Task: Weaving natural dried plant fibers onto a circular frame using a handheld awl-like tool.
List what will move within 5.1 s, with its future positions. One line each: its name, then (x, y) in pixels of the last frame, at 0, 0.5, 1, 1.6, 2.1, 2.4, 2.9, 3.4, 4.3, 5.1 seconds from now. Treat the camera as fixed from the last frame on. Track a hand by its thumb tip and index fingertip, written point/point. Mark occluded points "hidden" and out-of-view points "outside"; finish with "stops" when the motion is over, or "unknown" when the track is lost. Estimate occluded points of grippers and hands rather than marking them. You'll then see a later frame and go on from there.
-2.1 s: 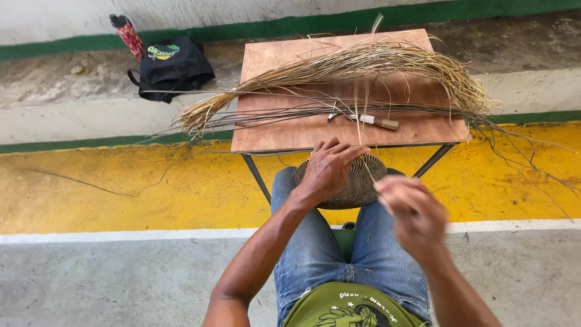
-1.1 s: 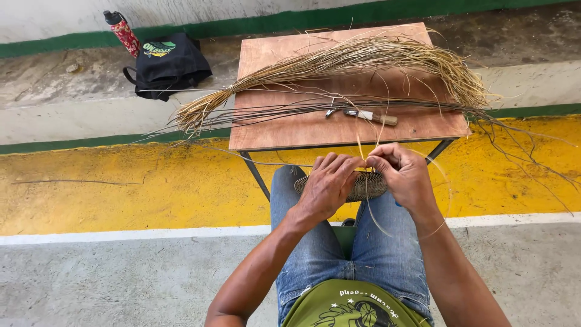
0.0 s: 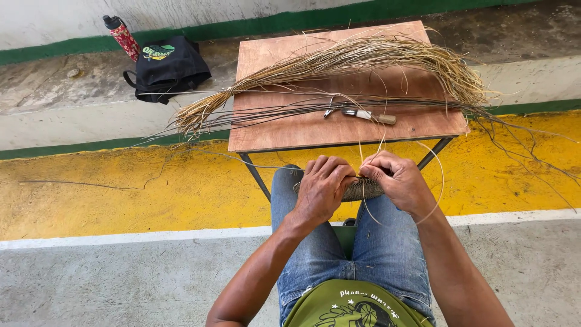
round woven fiber disc: (344, 188) (345, 188) (349, 187) (348, 184) (346, 181) (347, 182) (343, 183) (341, 181) (350, 194) (342, 201)
single pale fiber strand: (439, 165) (431, 172) (432, 167) (433, 156) (375, 125) (414, 112) (372, 107) (385, 180) (406, 86) (559, 175)
left hand: (357, 180)/(351, 173) (356, 181)/(351, 176) (355, 180)/(358, 172) (359, 178)/(361, 172) (351, 167)/(369, 158) (354, 169)/(369, 156) (351, 168)/(366, 154) (351, 166)/(366, 154) (353, 196)/(351, 173) (343, 209)/(319, 210)
right hand: (364, 171)/(362, 172) (363, 175)/(362, 176) (421, 174)/(434, 162) (374, 170)/(376, 165) (385, 148)/(386, 142) (370, 171)/(369, 167) (365, 187)/(369, 168) (414, 189)/(416, 189) (362, 193)/(365, 187) (362, 201)/(369, 197)

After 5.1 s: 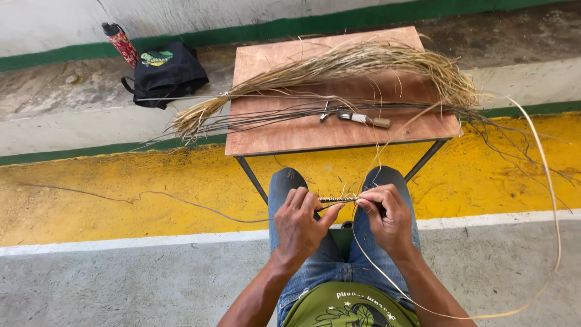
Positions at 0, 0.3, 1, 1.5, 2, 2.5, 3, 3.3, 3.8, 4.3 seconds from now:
round woven fiber disc: (340, 201) (336, 201) (345, 198) (347, 193) (346, 193) (345, 195) (346, 184) stops
single pale fiber strand: (548, 173) (551, 163) (554, 129) (385, 96) (421, 92) (555, 149) (456, 66) (496, 40) (410, 78) (409, 94)
left hand: (341, 209)/(318, 210) (344, 205)/(321, 209) (340, 200)/(339, 190) (346, 189)/(347, 182) (346, 189)/(343, 183) (343, 198)/(339, 191) (353, 170)/(349, 165) (356, 165)/(356, 160) (359, 174)/(356, 171) (352, 170)/(371, 159)
right hand: (360, 201)/(366, 197) (359, 199)/(365, 196) (361, 198)/(364, 190) (367, 183)/(370, 179) (361, 190)/(363, 182) (358, 192)/(364, 188) (371, 175)/(375, 167) (371, 175)/(380, 162) (381, 159)/(384, 159) (369, 153)/(372, 148)

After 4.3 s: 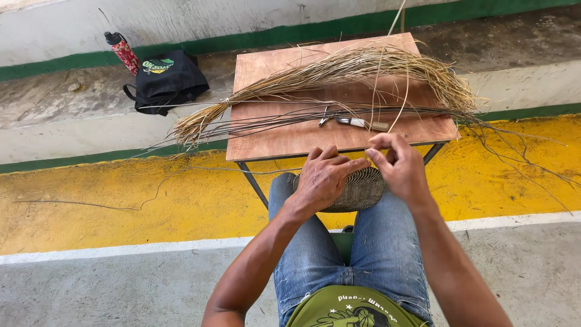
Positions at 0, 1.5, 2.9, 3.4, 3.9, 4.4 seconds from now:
single pale fiber strand: (404, 98) (419, 162) (407, 176) (401, 142) (406, 108) (364, 119)
left hand: (350, 172)/(368, 161) (354, 189)/(367, 170) (355, 184)/(356, 175) (351, 176)/(349, 169) (355, 179)/(354, 173) (353, 178)/(369, 166)
right hand: (366, 155)/(369, 150) (371, 164)/(368, 161) (365, 175)/(363, 169) (418, 168)/(424, 165) (375, 169)/(378, 168) (372, 151)/(375, 142)

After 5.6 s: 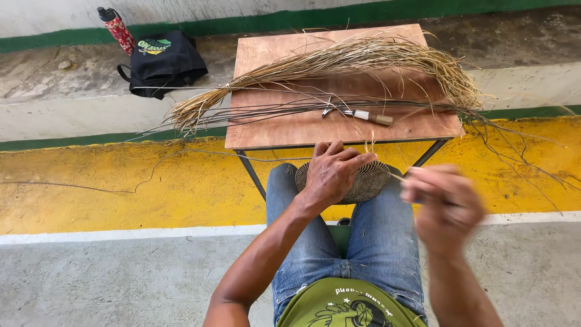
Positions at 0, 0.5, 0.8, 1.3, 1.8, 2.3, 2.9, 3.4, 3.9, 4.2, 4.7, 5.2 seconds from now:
blue-handled awl: hidden (461, 209) hidden hidden hidden hidden (516, 269) (439, 227) (403, 208) stops
single pale fiber strand: (395, 176) (390, 200) (396, 91) (406, 88) (393, 92) (367, 103) (412, 200) (394, 182) (436, 167) (433, 173) (429, 168) (432, 165)
left hand: (358, 167)/(375, 155) (361, 157)/(361, 153) (362, 161)/(362, 154) (358, 167)/(377, 151) (357, 166)/(375, 149) (357, 163)/(374, 146) (359, 164)/(376, 148) (360, 186)/(374, 164) (365, 182)/(373, 163) (366, 181)/(372, 164) (365, 182)/(368, 168) (366, 180)/(367, 170)
right hand: (428, 179)/(420, 176) (517, 178)/(484, 169) (370, 169)/(374, 161) (379, 141)/(379, 141) (368, 166)/(376, 160) (367, 181)/(380, 166) (458, 207)/(468, 208) (380, 158)/(380, 151) (384, 162)/(384, 158) (382, 163)/(382, 158) (377, 168)/(380, 159) (378, 170)/(380, 155)

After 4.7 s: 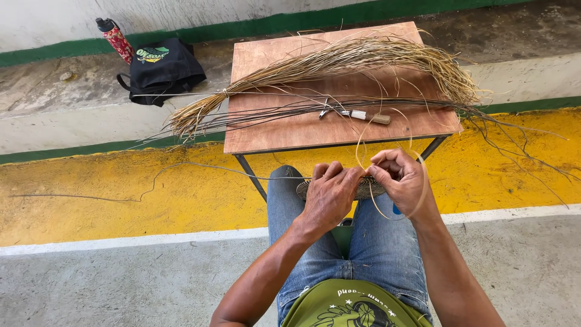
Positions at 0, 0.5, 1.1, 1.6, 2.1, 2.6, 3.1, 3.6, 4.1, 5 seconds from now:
blue-handled awl: (397, 208) (399, 207) hidden hidden hidden hidden hidden hidden (390, 195) hidden
single pale fiber strand: (423, 168) (426, 165) (418, 158) (413, 150) (400, 130) (406, 131) (408, 165) (373, 191) (378, 175) (380, 103)
left hand: (360, 184)/(363, 170) (360, 183)/(362, 172) (361, 184)/(363, 172) (360, 178)/(361, 170) (363, 180)/(381, 167) (359, 171)/(373, 157) (359, 168)/(373, 156) (355, 168)/(367, 155) (356, 170)/(372, 156) (347, 163)/(353, 154)
right hand: (372, 170)/(374, 161) (373, 171)/(374, 157) (371, 171)/(372, 154) (373, 176)/(381, 165) (383, 143)/(387, 146) (369, 175)/(377, 167) (377, 181)/(385, 162) (409, 183)/(410, 165) (408, 172)/(403, 172) (363, 169)/(369, 159)

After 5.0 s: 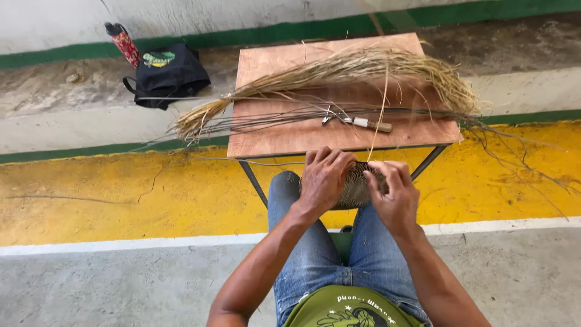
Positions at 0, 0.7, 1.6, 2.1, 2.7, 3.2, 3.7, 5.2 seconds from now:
round woven fiber disc: (348, 185) (346, 184) (343, 186) (347, 185) (346, 195) (348, 197) stops
blue-handled awl: hidden (382, 201) (420, 229) (454, 254) hidden hidden hidden (406, 226)
single pale fiber strand: (382, 109) (374, 115) (371, 120) (385, 200) (432, 179) (428, 188) (422, 182) (419, 189)
left hand: (349, 167)/(354, 158) (363, 163)/(357, 161) (362, 165)/(358, 160) (364, 163)/(359, 161) (364, 190)/(359, 180) (365, 193)/(360, 186) stops
right hand: (364, 174)/(371, 163) (368, 186)/(374, 184) (364, 184)/(365, 173) (475, 250)/(488, 249) (387, 170)/(390, 163) (388, 173)/(390, 169) (376, 180)/(379, 172) (372, 187)/(370, 189)

